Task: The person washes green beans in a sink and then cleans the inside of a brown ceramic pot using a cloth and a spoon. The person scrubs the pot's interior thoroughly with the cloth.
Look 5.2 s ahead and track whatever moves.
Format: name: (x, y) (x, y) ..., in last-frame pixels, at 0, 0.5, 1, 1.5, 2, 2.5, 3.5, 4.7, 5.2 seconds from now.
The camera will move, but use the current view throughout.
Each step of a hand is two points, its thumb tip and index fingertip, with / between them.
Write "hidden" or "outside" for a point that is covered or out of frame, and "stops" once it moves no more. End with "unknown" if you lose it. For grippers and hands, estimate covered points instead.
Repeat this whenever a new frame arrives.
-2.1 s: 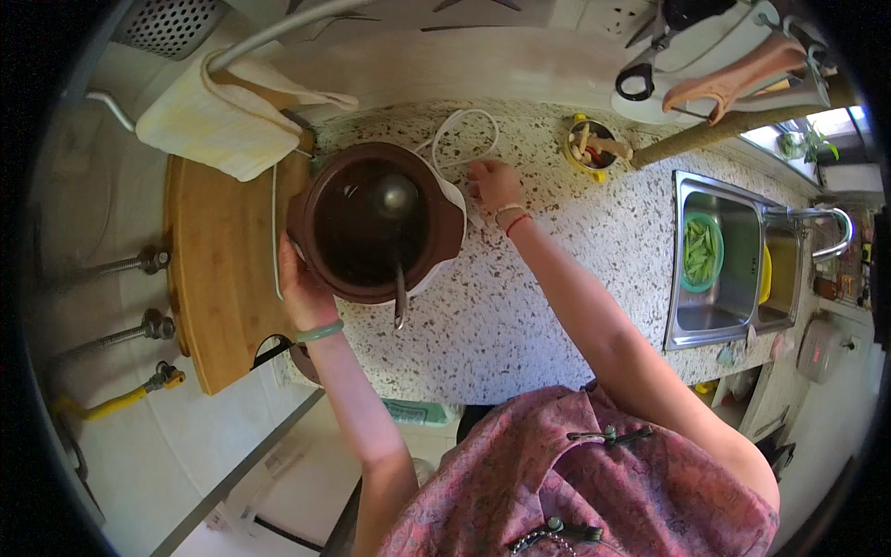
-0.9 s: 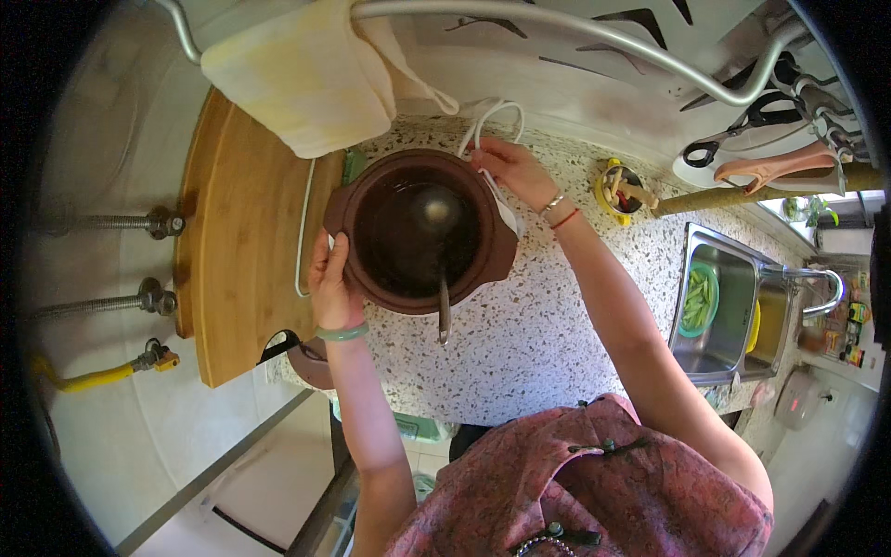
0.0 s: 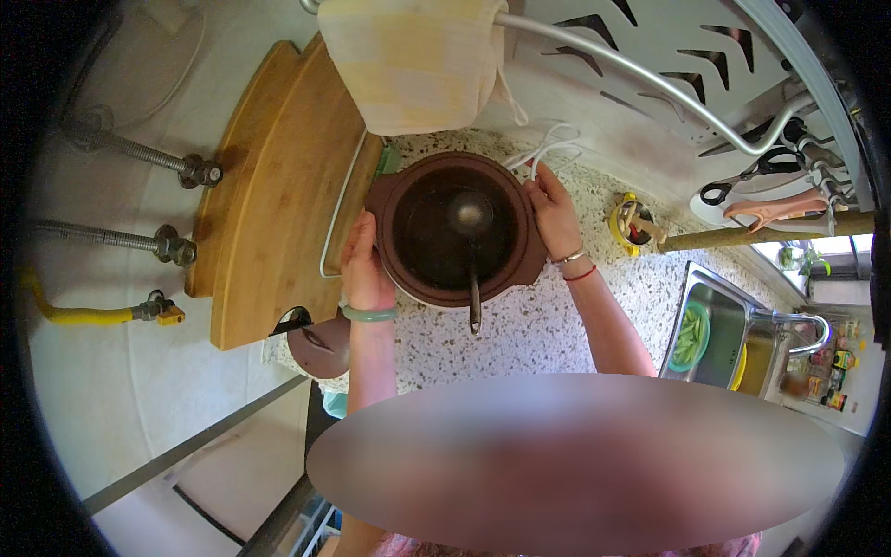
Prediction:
brown ceramic pot: (454, 230) (447, 218) (437, 206) (442, 202) stops
white slow cooker base: (448, 272) (441, 262) (439, 264) (445, 266) (441, 267) (481, 244) stops
white power cord: (553, 145) (540, 121) (540, 120) (524, 124) (498, 130) stops
pale yellow checked towel: (414, 58) (414, 58) (414, 58) (414, 58) (414, 58) (414, 58) (569, 330) (604, 370) (602, 381)
left hand: (363, 219)/(370, 205) (366, 213)/(367, 200) (363, 193)/(362, 181) (365, 188)/(363, 177) (346, 221)/(353, 202) (503, 323)/(511, 298) (546, 318)/(551, 280) (588, 409)/(593, 380) (595, 382)/(597, 362)
right hand: (527, 185)/(528, 165) (518, 162)/(526, 144) (513, 152)/(508, 131) (489, 152)/(481, 138) (541, 172)/(519, 171) (620, 299)/(584, 280) (623, 320)/(604, 300) (605, 383)/(619, 362) (621, 370)/(630, 354)

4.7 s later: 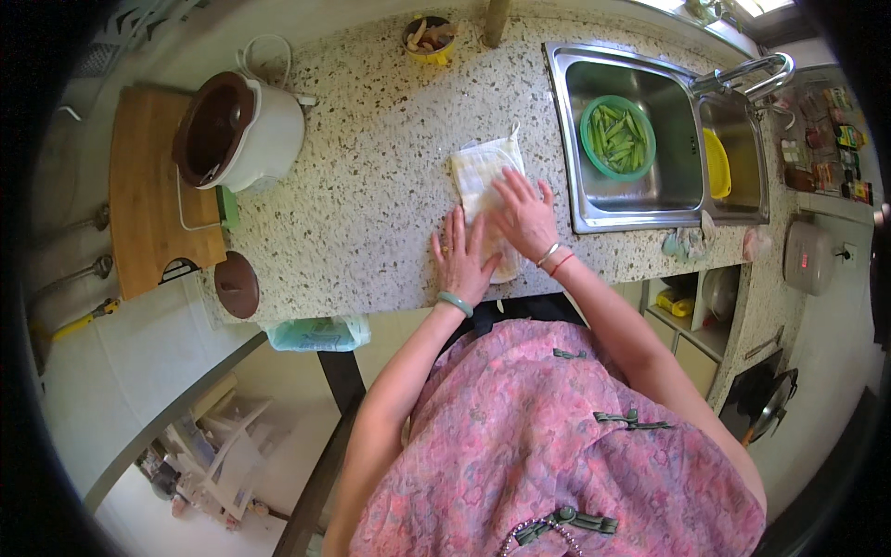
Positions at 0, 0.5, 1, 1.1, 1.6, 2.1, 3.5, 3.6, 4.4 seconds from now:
brown ceramic pot: (214, 130) (214, 130) (214, 130) (214, 130) (214, 130) (214, 130) (214, 130) (214, 130) (233, 123)
pale yellow checked towel: (490, 195) (496, 209) (510, 202) (512, 204) (513, 213) (506, 207) (493, 202) stops
left hand: (496, 248)/(476, 210) (479, 211)/(471, 188) (484, 233)/(484, 215) (488, 230)/(488, 211) (492, 202)/(489, 181) (482, 208)/(467, 185) (216, 182)/(220, 159) (199, 184)/(204, 162) (200, 141)/(185, 135)
right hand: (499, 209)/(501, 178) (516, 188)/(524, 168) (538, 209)/(534, 187) (533, 214)/(527, 186) (523, 222)/(536, 183) (527, 186)/(525, 159) (303, 116)/(301, 113) (292, 111)/(291, 108) (274, 95)/(286, 83)

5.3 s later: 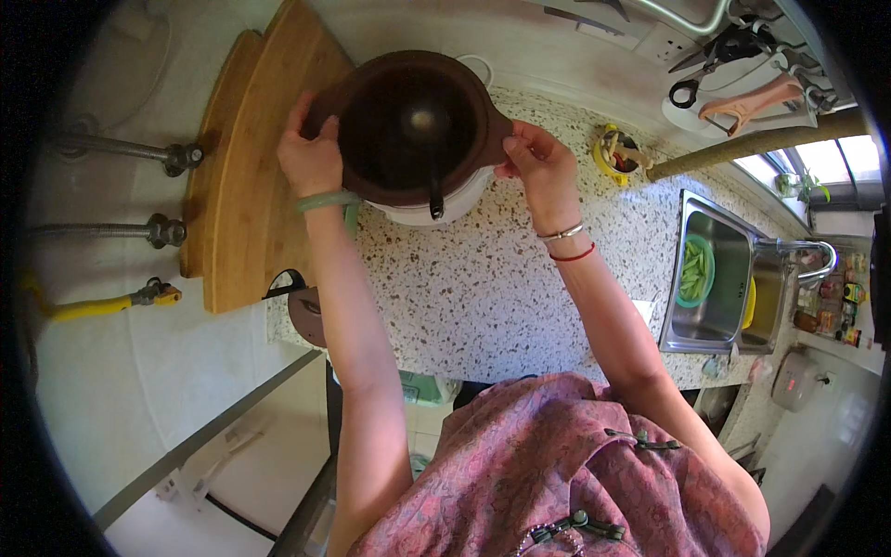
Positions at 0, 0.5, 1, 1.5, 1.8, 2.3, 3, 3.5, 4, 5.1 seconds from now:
brown ceramic pot: (408, 130) (496, 180) (654, 331) (644, 339) (642, 335) (648, 340) stops
yellow plastic colander: (749, 304) (749, 304) (749, 304) (749, 304) (749, 304) (749, 304) (748, 302) (733, 295) (774, 303) (676, 226)
left hand: (332, 117)/(311, 95) (334, 150)/(308, 101) (608, 320)/(597, 281) (607, 325)/(600, 297) (602, 319)/(597, 295) (694, 368)/(698, 352) (734, 328)/(726, 316) (744, 319)/(734, 310) (756, 317)/(736, 301) (685, 273)/(661, 265)
right hand: (508, 139)/(508, 126) (636, 194)/(621, 166) (699, 343)/(697, 326) (677, 352)/(677, 339) (675, 350)/(675, 339) (707, 342)/(700, 335) (742, 313)/(739, 313) (714, 311)/(714, 310) (757, 331)/(753, 328) (693, 293)/(696, 287)

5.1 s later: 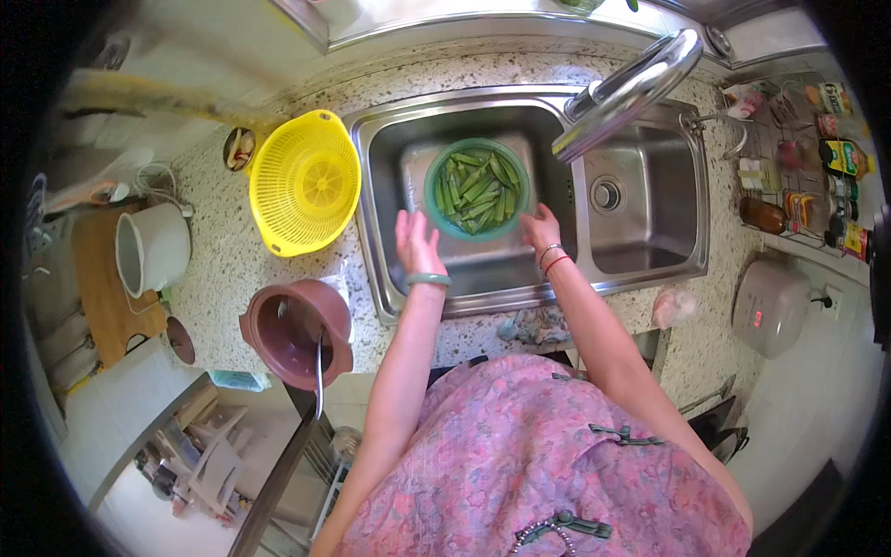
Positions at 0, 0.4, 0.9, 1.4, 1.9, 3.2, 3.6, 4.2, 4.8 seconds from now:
green basin of green beans: (476, 189) (476, 195) (479, 196) (476, 199) (532, 207) (600, 200) (608, 198) (606, 199) (620, 205)
left hand: (402, 211)/(391, 208) (433, 192)/(418, 189) (455, 183)/(422, 159) (430, 181)/(414, 180) (474, 190)/(461, 166) (575, 178)/(557, 166) (595, 207)/(592, 186) (591, 222)/(592, 203) (601, 245)/(610, 220)
right hand: (519, 211)/(537, 198) (513, 212)/(525, 199) (515, 216)/(518, 204) (519, 212)/(522, 201) (588, 225)/(586, 211) (626, 218)/(627, 205) (633, 203)/(631, 182) (622, 205)/(618, 184) (612, 232)/(613, 229)

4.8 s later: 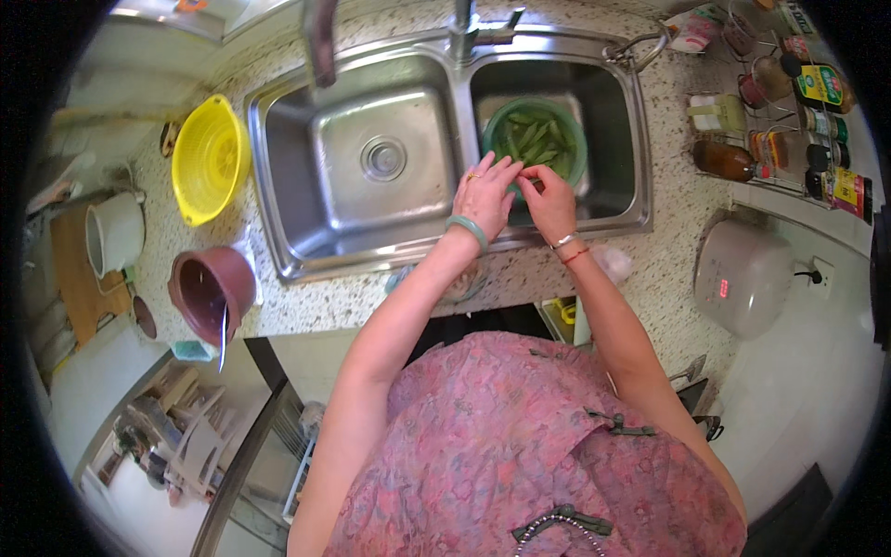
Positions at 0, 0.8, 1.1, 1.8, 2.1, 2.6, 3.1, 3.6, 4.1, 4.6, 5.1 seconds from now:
metal ladle: (224, 327) (224, 327) (224, 327) (210, 310) (211, 319) (205, 322) (217, 336) (212, 334) (191, 316) (189, 301) (186, 307)
gray-green dishcloth: (452, 283) (323, 321) (301, 334) (175, 379) (150, 359) (189, 304) (199, 287) (198, 287) (191, 288) (146, 340) (179, 298)
left hand: (505, 197)/(515, 168) (354, 301)/(349, 277) (333, 305)/(329, 288) (239, 343)/(220, 328) (217, 340)/(210, 330) (216, 330)/(210, 319) (224, 329)/(217, 321) (216, 326)/(212, 318) (179, 311)/(190, 307) (182, 301)/(194, 296) (177, 307)/(189, 300)
right hand: (519, 183)/(522, 179) (368, 302)/(350, 286) (353, 307)/(330, 296) (226, 296)/(233, 277) (197, 301)/(190, 285) (248, 270)/(246, 264) (252, 252)/(254, 245) (249, 250)/(250, 239) (254, 260)/(255, 251) (200, 298)/(196, 287) (233, 261)/(229, 249)

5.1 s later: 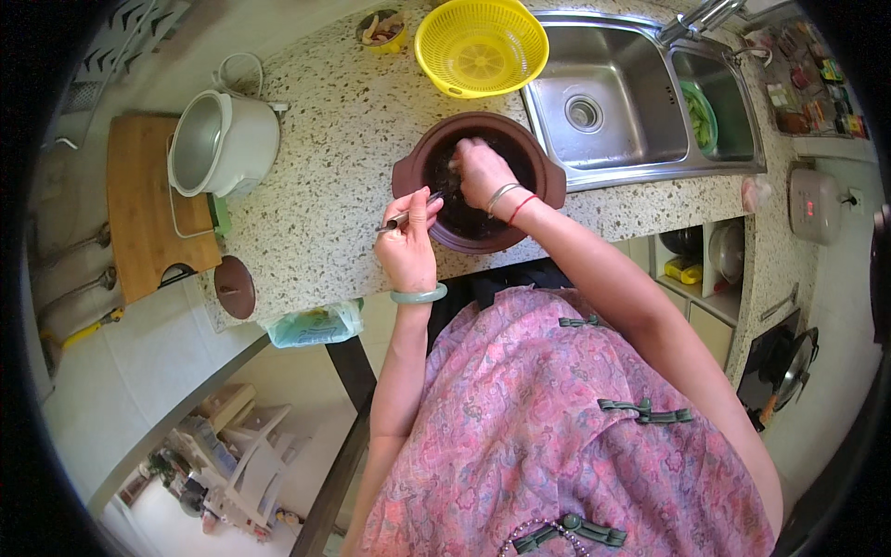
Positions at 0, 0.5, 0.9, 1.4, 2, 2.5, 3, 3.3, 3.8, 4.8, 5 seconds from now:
metal ladle: (429, 202) (454, 223) (466, 236) (456, 225) (455, 214) (462, 215) (461, 215) (456, 215) (458, 216) (461, 216) (465, 218)
gray-green dishcloth: (457, 167) (456, 166) (458, 173) (473, 168) (488, 192) (470, 198) (469, 203) (471, 168) (482, 191) (483, 188) (491, 196)
left hand: (416, 196)/(427, 196) (467, 248)/(464, 231) (485, 253)/(465, 213) (462, 228)/(461, 215) (459, 216)/(463, 217) (473, 214)/(473, 212) (474, 218)/(470, 217) (464, 213)/(462, 215) (465, 215)/(469, 212) (459, 212)/(474, 212) (466, 213)/(478, 214)
right hand: (468, 172)/(465, 157) (470, 180)/(478, 163) (469, 178)/(471, 165) (482, 150)/(491, 147) (484, 179)/(482, 174) (479, 195)/(471, 190) (476, 198)/(471, 193) (476, 164)/(475, 157) (478, 186)/(478, 181) (490, 176)/(490, 177) (490, 171)/(493, 168)

